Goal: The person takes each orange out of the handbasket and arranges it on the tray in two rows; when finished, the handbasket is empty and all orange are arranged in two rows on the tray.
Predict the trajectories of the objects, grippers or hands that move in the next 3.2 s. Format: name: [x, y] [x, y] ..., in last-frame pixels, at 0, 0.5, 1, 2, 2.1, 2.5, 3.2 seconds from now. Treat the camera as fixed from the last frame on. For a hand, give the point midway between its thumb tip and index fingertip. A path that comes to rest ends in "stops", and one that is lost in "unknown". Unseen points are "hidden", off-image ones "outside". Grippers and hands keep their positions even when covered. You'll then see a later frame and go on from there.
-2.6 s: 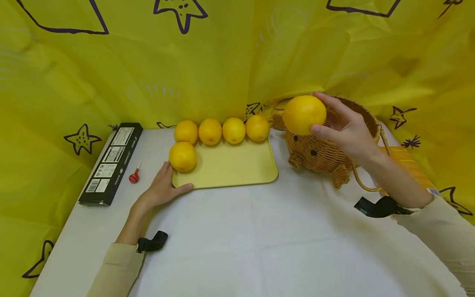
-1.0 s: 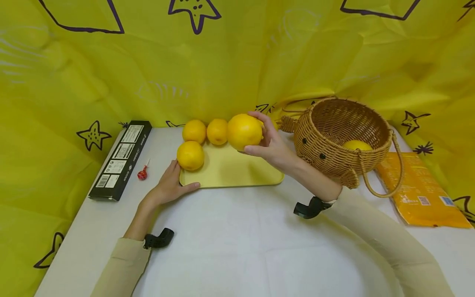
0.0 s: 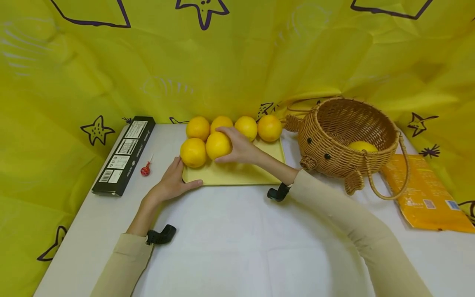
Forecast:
right hand: [219, 145] [220, 150] [219, 150] [282, 157] [296, 160] [333, 157] unknown

